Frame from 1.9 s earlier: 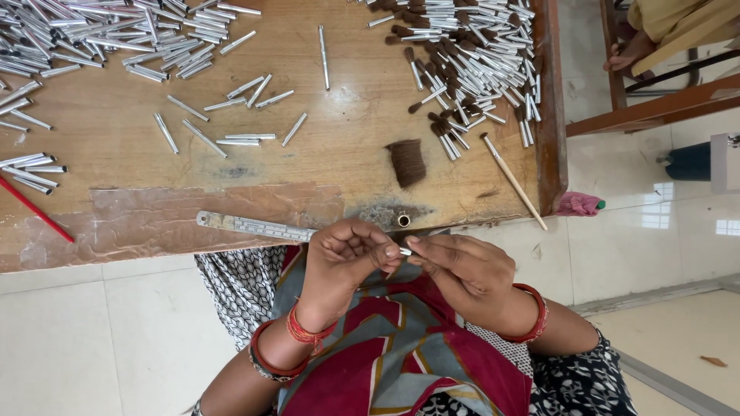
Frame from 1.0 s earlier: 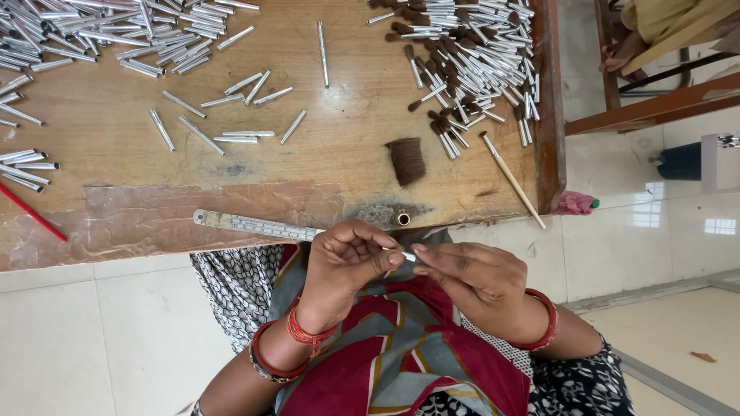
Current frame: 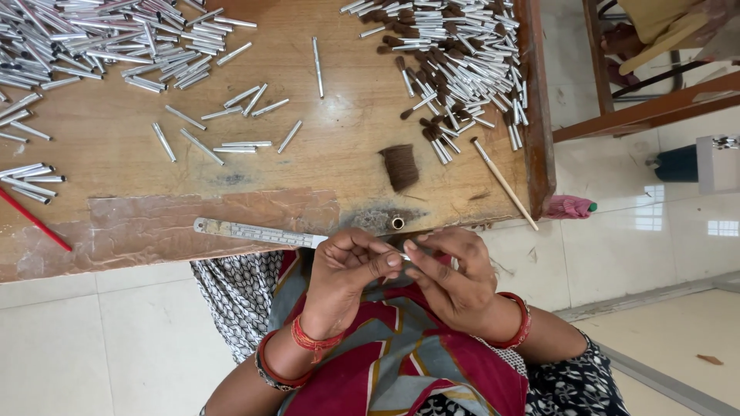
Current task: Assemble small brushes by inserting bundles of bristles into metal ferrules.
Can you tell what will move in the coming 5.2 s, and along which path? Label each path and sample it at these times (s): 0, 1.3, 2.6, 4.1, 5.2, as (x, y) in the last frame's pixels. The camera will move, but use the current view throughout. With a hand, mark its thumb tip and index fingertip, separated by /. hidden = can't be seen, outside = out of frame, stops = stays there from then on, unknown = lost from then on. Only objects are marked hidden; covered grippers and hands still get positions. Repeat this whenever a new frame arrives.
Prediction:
silver ferrule with bristles: (404, 257) (390, 230) (404, 237) (352, 248) (384, 262)
left hand: (387, 258)/(380, 250) (382, 237)/(377, 224) (403, 257)/(400, 244) (296, 264)/(305, 237) (381, 274)/(378, 263)
right hand: (409, 267)/(409, 246) (429, 253)/(418, 237) (412, 242)/(414, 235) (375, 263)/(355, 248) (397, 264)/(389, 250)

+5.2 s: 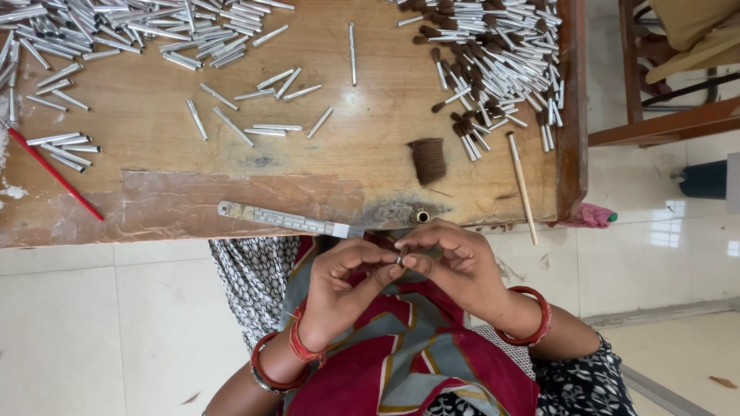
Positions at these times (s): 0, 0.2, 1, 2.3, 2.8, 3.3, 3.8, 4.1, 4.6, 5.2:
thick bundle of brown bristles: (428, 159) (428, 159) (431, 167) (439, 178) (436, 156) stops
small tuft of brown bristles: hidden hidden hidden (449, 201) (436, 214) (428, 234) (427, 253) (424, 256) (435, 225) (431, 220)
left hand: (395, 271)/(393, 259) (401, 273)/(400, 263) (429, 169)/(429, 138) (433, 196)/(444, 151) (435, 177)/(437, 131) (389, 231)/(383, 218) (416, 258)/(420, 253) (421, 263)/(422, 262) (418, 236)/(415, 212) (419, 234)/(427, 214)
right hand: (413, 262)/(405, 247) (413, 262)/(411, 256) (485, 196)/(469, 176) (452, 221)/(446, 206) (446, 226)/(445, 208) (452, 247)/(441, 222) (440, 265)/(436, 251) (434, 275)/(433, 253) (446, 233)/(443, 221) (435, 238)/(436, 208)

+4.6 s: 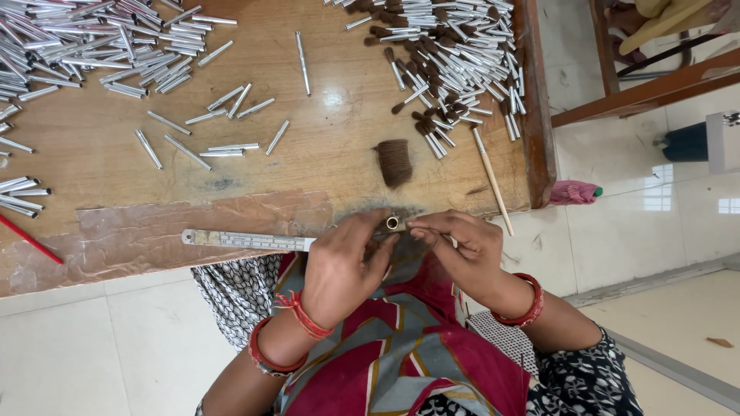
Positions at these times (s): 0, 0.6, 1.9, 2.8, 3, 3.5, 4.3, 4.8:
small tuft of brown bristles: (408, 226) (402, 222) (396, 225) (392, 223) (388, 223) (404, 251) (399, 261) (399, 276)
left hand: (391, 240)/(384, 216) (392, 237)/(397, 217) (389, 243)/(379, 220) (384, 238)/(380, 220) (386, 238)/(380, 224) (395, 270)/(401, 257) (381, 265)/(385, 264) (395, 277)/(397, 280)
right hand: (421, 233)/(416, 221) (409, 239)/(406, 209) (402, 235)/(392, 214) (395, 238)/(388, 211) (394, 232)/(389, 215) (419, 255)/(414, 246) (426, 264)/(420, 254) (412, 286)/(400, 270)

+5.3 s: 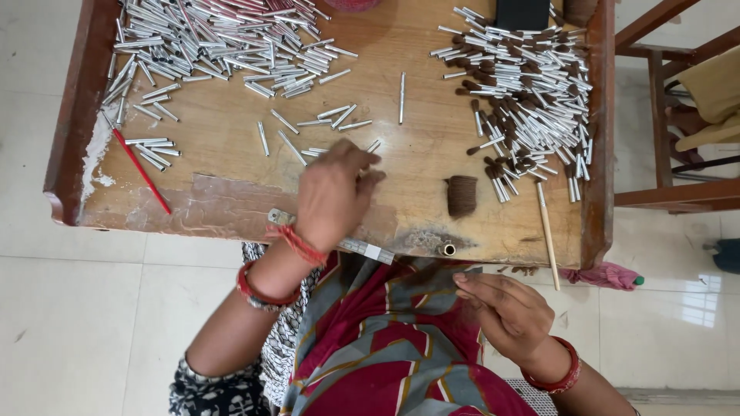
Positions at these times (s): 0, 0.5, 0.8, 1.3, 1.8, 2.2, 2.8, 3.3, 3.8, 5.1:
silver metal ferrule: (370, 150) (432, 247) (437, 282) (436, 286) (432, 274) (435, 276) (435, 277) (436, 274) (444, 274) (430, 248)
silver metal ferrule: hidden hidden hidden hidden hidden hidden hidden hidden (465, 284) (378, 171)
left hand: (378, 175)/(374, 165) (424, 250)/(425, 238) (425, 271)/(426, 266) (427, 274)/(427, 269) (420, 267)/(419, 262) (423, 269)/(421, 264) (420, 273)/(420, 265) (422, 275)/(418, 265) (425, 274)/(422, 265) (423, 250)/(422, 239)
right hand: (473, 288)/(466, 276) (474, 286)/(467, 273) (463, 293)/(464, 282) (454, 293)/(458, 279) (456, 286)/(453, 264) (447, 293)/(451, 256) (461, 293)/(461, 269) (446, 299)/(459, 265) (459, 283)/(471, 274) (468, 277)/(459, 262)

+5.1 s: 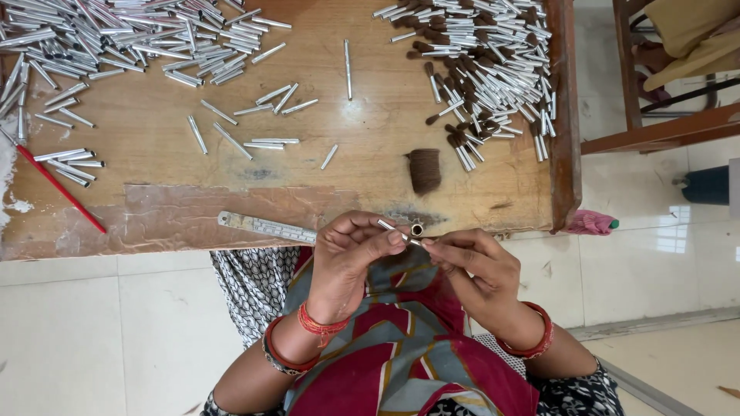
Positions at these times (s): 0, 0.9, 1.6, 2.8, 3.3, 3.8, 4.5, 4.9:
silver metal ferrule: (399, 232) (407, 238) (417, 248) (343, 205) stops
small tuft of brown bristles: hidden hidden hidden (428, 218) (433, 227) (420, 264) (425, 270) (434, 234)
left hand: (390, 236)/(389, 224) (405, 254)/(403, 237) (416, 262)/(414, 248) (340, 209)/(339, 201) (359, 228)/(355, 217) (417, 272)/(416, 256) (414, 273)/(418, 273) (417, 238)/(418, 223)
right hand: (443, 256)/(430, 243) (507, 195)/(509, 186) (426, 249)/(429, 241) (442, 232)/(440, 210) (457, 251)/(442, 224) (442, 273)/(434, 253) (436, 277)/(436, 266) (442, 236)/(441, 229)

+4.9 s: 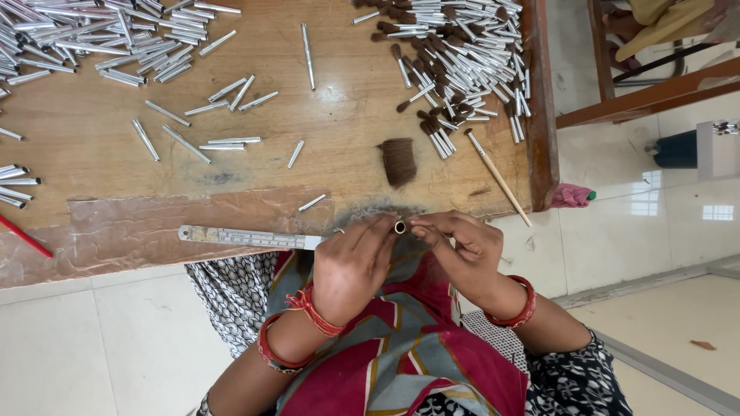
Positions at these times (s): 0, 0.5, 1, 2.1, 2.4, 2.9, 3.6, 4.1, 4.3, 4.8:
small brass cup: (399, 228) (403, 227) (399, 234) (400, 212) stops
small tuft of brown bristles: (410, 228) (404, 224) (399, 232) (399, 213) (402, 211) (402, 204) (416, 231) (410, 250) (409, 250) (410, 262)
left hand: (392, 234)/(391, 219) (389, 241)/(396, 219) (392, 246)/(385, 198) (404, 238)/(388, 215) (393, 230)/(388, 214) (393, 229)/(387, 216) (401, 252)/(397, 238) (400, 255)/(412, 257) (401, 255)/(407, 259) (400, 262)/(401, 264)
right hand: (418, 229)/(417, 223) (415, 236)/(411, 218) (407, 256)/(403, 226) (420, 218)/(412, 196) (421, 219)/(416, 197) (409, 214)/(404, 194) (436, 228)/(430, 221) (423, 256)/(418, 246) (423, 257)/(418, 248) (424, 272)/(416, 242)

